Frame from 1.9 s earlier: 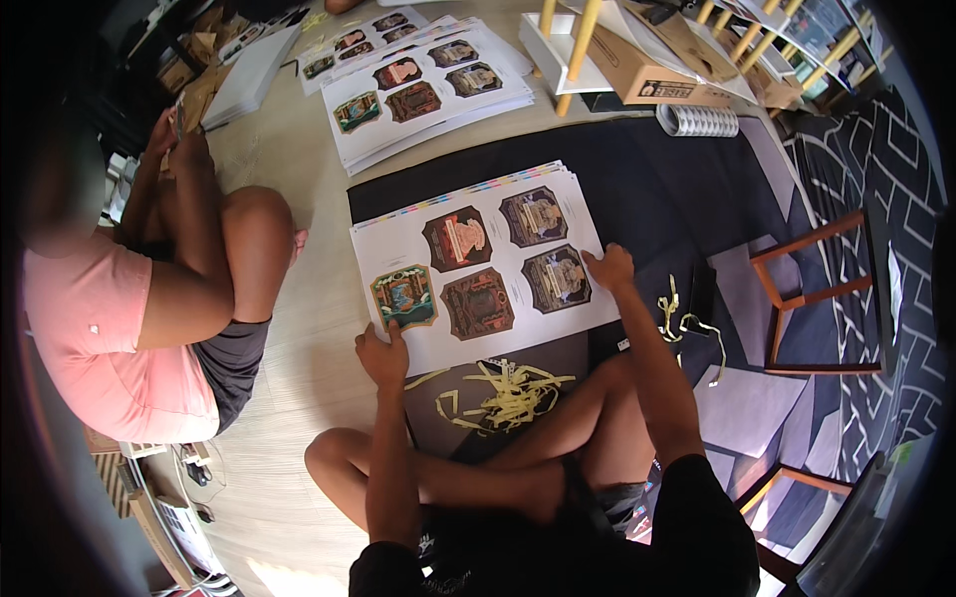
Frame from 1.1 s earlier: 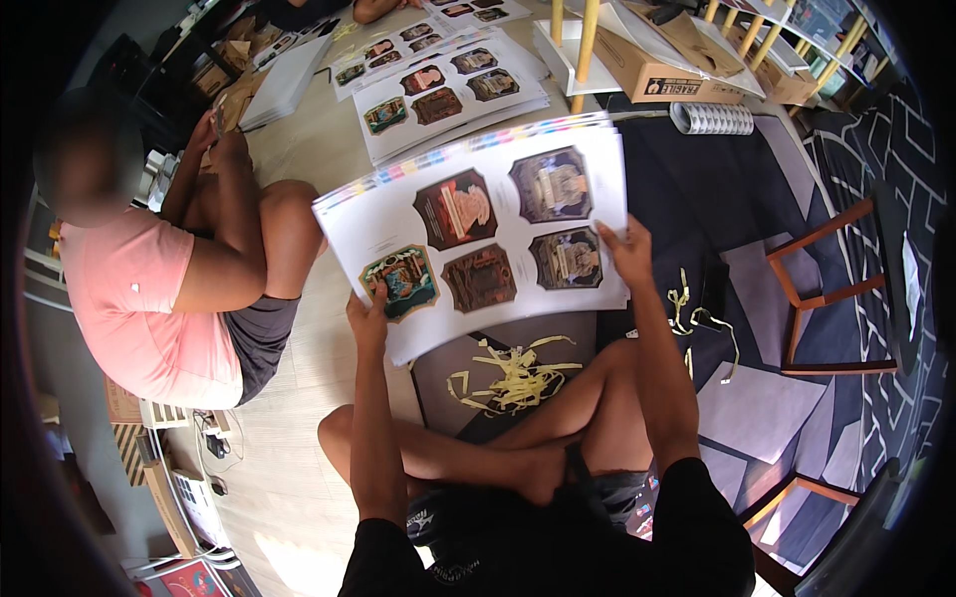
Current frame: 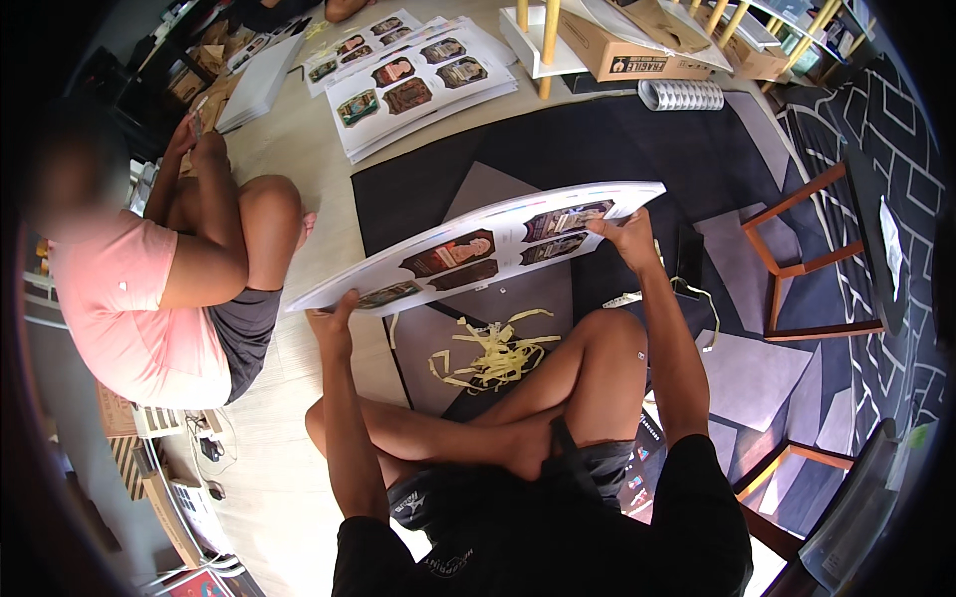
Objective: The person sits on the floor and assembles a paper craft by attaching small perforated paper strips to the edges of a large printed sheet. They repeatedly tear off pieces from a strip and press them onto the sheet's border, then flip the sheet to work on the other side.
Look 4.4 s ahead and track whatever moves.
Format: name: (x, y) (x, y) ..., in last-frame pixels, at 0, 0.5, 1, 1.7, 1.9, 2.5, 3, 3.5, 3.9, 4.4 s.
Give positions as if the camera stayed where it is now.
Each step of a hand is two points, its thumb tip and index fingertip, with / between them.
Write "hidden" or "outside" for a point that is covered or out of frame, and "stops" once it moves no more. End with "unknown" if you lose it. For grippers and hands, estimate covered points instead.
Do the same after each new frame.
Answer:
stack of printed label sheets: (485, 249) (486, 252) (475, 255) (471, 257) (468, 248) (462, 244) (467, 247) (466, 247) (464, 249) (470, 234)
single yellow paper strip: (530, 312) (530, 312) (530, 312) (530, 312) (524, 310) (506, 307) (569, 287) (605, 290) stops
single yellow paper strip: hidden hidden hidden hidden hidden hidden (546, 333) (545, 334) (686, 284) hidden
left hand: (355, 290)/(338, 275) (419, 259)/(401, 237) (445, 232)/(421, 219) (440, 229)/(423, 216) (439, 234)/(421, 221) (437, 227)/(413, 220) (441, 230)/(416, 223) (440, 231)/(416, 223) (442, 229)/(418, 221) (437, 213)/(407, 198)
right hand: (589, 224)/(594, 205) (586, 224)/(589, 205) (677, 345)/(686, 335) (548, 343)/(557, 327) (512, 302)/(513, 285) (514, 316)/(504, 306) (597, 293)/(597, 287) (560, 336)/(553, 322) (688, 305)/(692, 298) (495, 313)/(504, 283)

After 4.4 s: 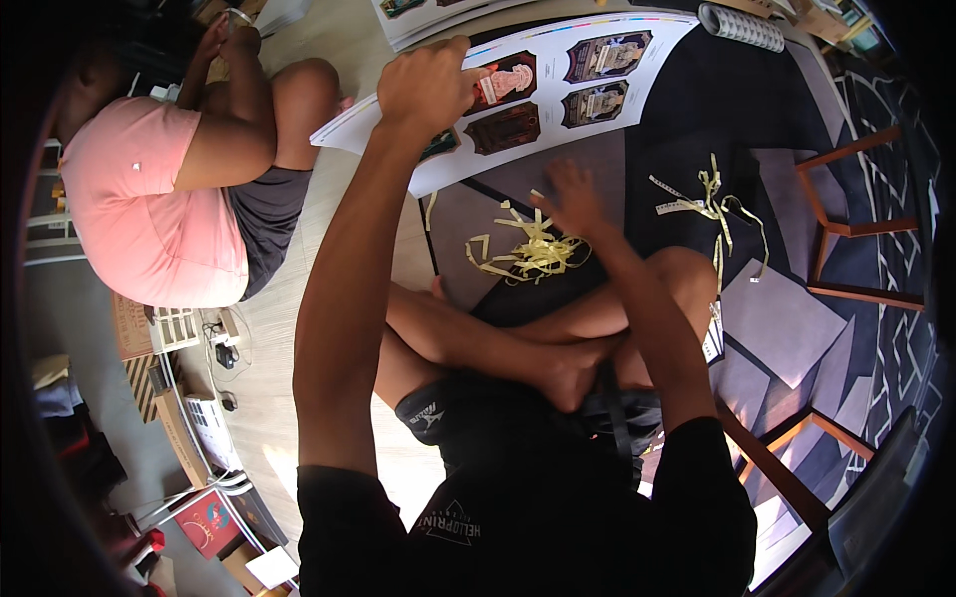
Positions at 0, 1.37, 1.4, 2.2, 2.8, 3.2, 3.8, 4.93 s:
stack of printed label sheets: (523, 99) (495, 91) (497, 90) (492, 107) (481, 114) (495, 110) (494, 114) (517, 101)
bunch of yellow paper strips: (535, 251) (535, 251) (535, 251) (523, 255) (505, 268) (512, 256) (395, 357) (352, 401)
left hand: (488, 72)/(456, 58) (458, 64)/(427, 45) (454, 65)/(422, 48) (468, 89)/(441, 71) (467, 94)/(440, 79) (473, 95)/(453, 78) (473, 91)/(453, 68) (460, 97)/(434, 82)
right hand: (539, 202)/(550, 172) (482, 226)/(481, 213) (475, 222)/(476, 210) (548, 284)/(525, 220) (523, 301)/(507, 266) (536, 261)/(526, 253) (375, 348)/(371, 338) (437, 369)/(431, 355)

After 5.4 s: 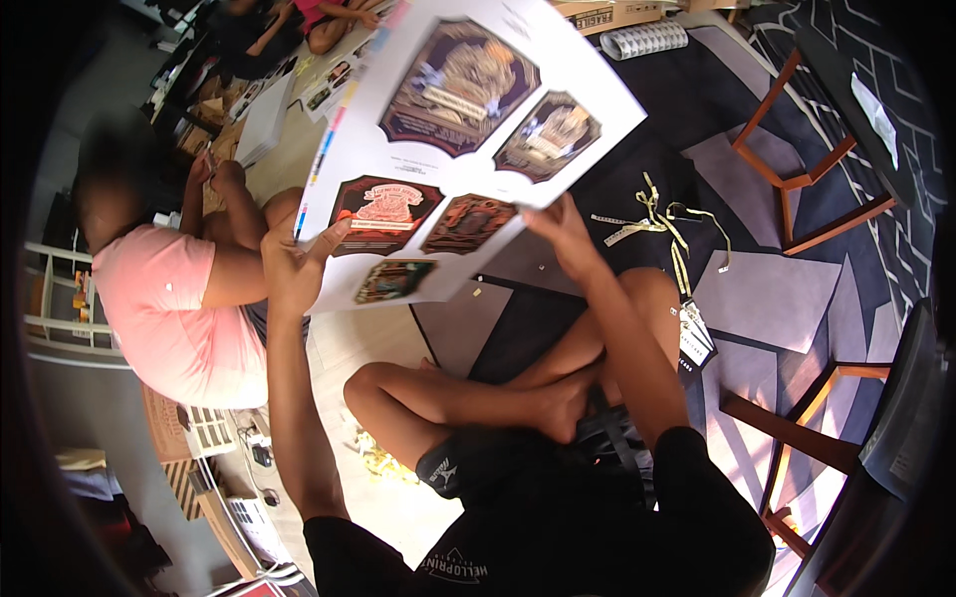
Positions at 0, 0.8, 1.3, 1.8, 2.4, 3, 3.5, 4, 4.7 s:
stack of printed label sheets: (448, 172) (429, 206) (449, 222) (445, 244) (442, 237) (443, 228) (440, 203) (446, 224) (418, 210)
left hand: (346, 222)/(342, 212) (378, 277)/(378, 257) (354, 265)/(344, 238) (366, 285)/(338, 279) (369, 284)/(359, 273) (375, 276)/(372, 271) (399, 284)/(398, 282) (374, 274)/(383, 274) (355, 270)/(360, 268)
right hand: (528, 216)/(543, 191) (516, 213)/(518, 186) (530, 218)/(534, 187) (544, 242)/(567, 216) (559, 235)/(571, 213) (558, 229)/(561, 216) (545, 221)/(557, 230) (543, 205)/(544, 205) (547, 192)/(542, 187)

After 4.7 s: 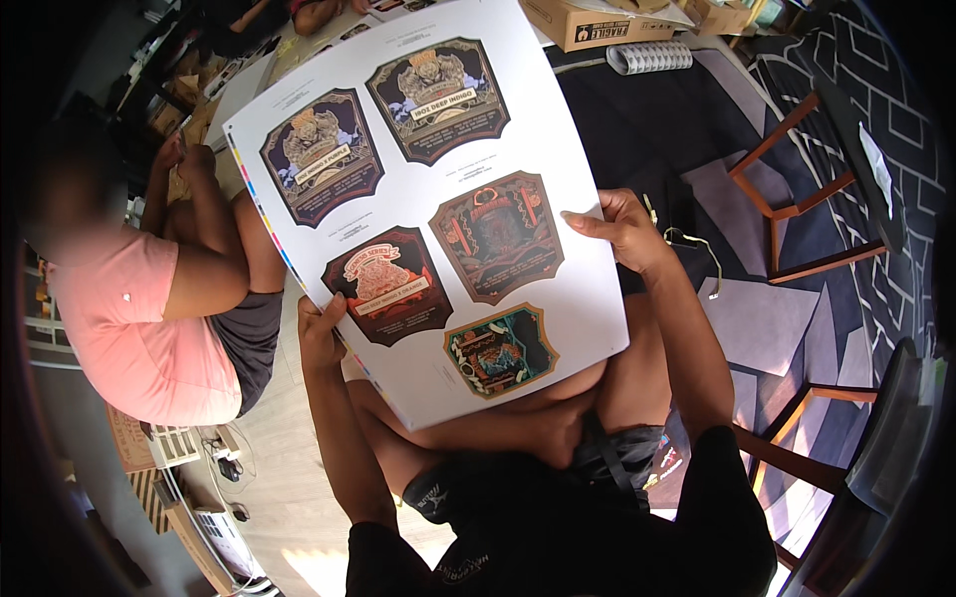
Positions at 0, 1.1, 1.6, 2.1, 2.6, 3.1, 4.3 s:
stack of printed label sheets: (421, 224) (462, 212) (461, 209) (458, 202) (472, 201) stops
black smartphone: (674, 206) (674, 206) (674, 206) (674, 206) (674, 206) (678, 206) (483, 378)
left hand: (341, 286)/(347, 284) (404, 232)/(396, 235) (478, 235)/(452, 207) (475, 234)/(450, 207) (473, 236)/(451, 207) (474, 232)/(444, 201) (438, 397)/(481, 352)
right hand: (568, 217)/(561, 209) (525, 183)/(529, 181) (525, 184)/(540, 176) (534, 188)/(547, 183) (630, 192)/(655, 191) (662, 219)/(692, 215) (534, 382)/(558, 349)

